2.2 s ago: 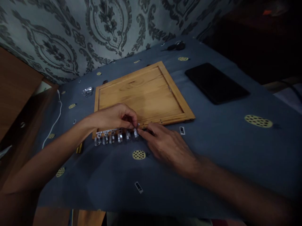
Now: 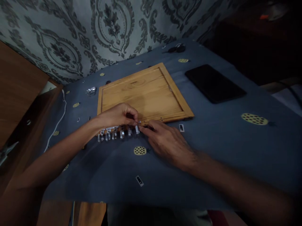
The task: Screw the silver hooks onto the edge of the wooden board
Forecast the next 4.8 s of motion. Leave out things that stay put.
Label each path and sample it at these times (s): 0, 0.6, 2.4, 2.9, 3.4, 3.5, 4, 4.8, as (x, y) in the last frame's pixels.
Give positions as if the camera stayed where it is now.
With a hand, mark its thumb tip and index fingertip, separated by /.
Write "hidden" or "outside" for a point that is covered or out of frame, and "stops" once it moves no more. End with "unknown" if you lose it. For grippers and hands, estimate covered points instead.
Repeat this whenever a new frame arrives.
yellow and black screwdriver: (84, 148) (84, 148) hidden hidden hidden hidden (104, 126) (113, 127)
left hand: (138, 126)/(136, 127) (123, 117)/(122, 119) unknown

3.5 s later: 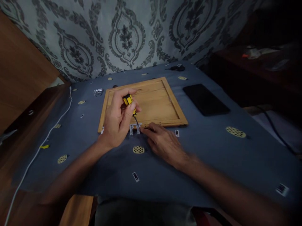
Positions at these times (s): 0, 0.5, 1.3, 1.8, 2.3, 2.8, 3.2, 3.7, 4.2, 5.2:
yellow and black screwdriver: (132, 108) (132, 109) (136, 111) (144, 111) (145, 111) (143, 110) (145, 112) (144, 112) (141, 111) (143, 114)
left hand: (134, 103)/(137, 93) (134, 105)/(136, 95) (137, 108)/(138, 97) (142, 103)/(148, 98) (142, 103)/(149, 98) (138, 103)/(143, 96) (141, 104)/(146, 99) (142, 101)/(141, 101) (137, 99)/(136, 99) (137, 82)/(143, 86)
right hand: (150, 135)/(139, 131) (148, 134)/(139, 130) (148, 135)/(139, 130) (149, 136)/(140, 132) (140, 137)/(137, 135) (140, 137)/(137, 138) (140, 137)/(137, 138) (148, 132)/(140, 131) (148, 136)/(140, 130) (148, 135)/(141, 130)

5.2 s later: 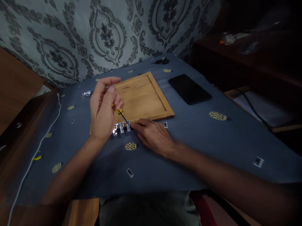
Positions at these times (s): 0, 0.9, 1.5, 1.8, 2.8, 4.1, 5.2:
yellow and black screwdriver: (119, 111) (120, 113) (119, 114) (118, 110) (118, 115) (118, 114) (124, 116)
left hand: (114, 81)/(121, 84) (115, 76)/(123, 81) (115, 73)/(126, 83) (119, 74)/(125, 83) (118, 73)/(125, 84) (117, 75)/(126, 87) (129, 77)/(134, 93)

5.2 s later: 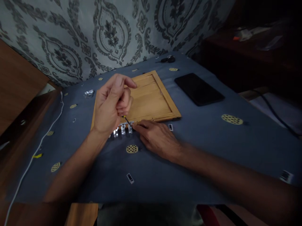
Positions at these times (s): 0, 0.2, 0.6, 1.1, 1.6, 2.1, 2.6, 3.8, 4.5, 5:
left hand: (129, 71)/(136, 90) (123, 66)/(133, 88) (127, 71)/(134, 91) (128, 69)/(133, 88) (127, 66)/(134, 87) (130, 69)/(135, 87) (126, 68)/(132, 88) (137, 70)/(139, 88) (139, 73)/(139, 93) (128, 62)/(136, 88)

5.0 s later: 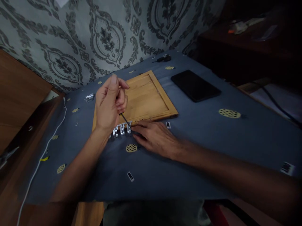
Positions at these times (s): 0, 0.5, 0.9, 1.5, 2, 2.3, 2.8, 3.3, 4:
yellow and black screwdriver: (121, 114) (117, 115) (117, 114) (119, 110) (119, 113) (118, 113) (116, 112) (115, 113) (113, 114)
left hand: (116, 67)/(127, 89) (115, 69)/(125, 90) (118, 68)/(125, 89) (119, 75)/(125, 86) (123, 73)/(129, 89) (119, 72)/(126, 87) (113, 69)/(123, 89) (104, 63)/(122, 89) (103, 64)/(125, 95)
right hand: (135, 134)/(131, 132) (126, 134)/(125, 134) (125, 131)/(125, 136) stops

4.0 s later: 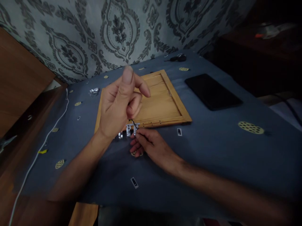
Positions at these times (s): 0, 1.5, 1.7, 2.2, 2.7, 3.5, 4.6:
yellow and black screwdriver: (132, 121) (129, 121) (127, 117) (130, 119) (133, 121) (131, 119) (130, 118)
left hand: (132, 55)/(148, 98) (132, 51)/(144, 99) (129, 58)/(141, 94) (137, 56)/(144, 99) (140, 57)/(148, 95) (135, 58)/(144, 87) (127, 50)/(142, 89)

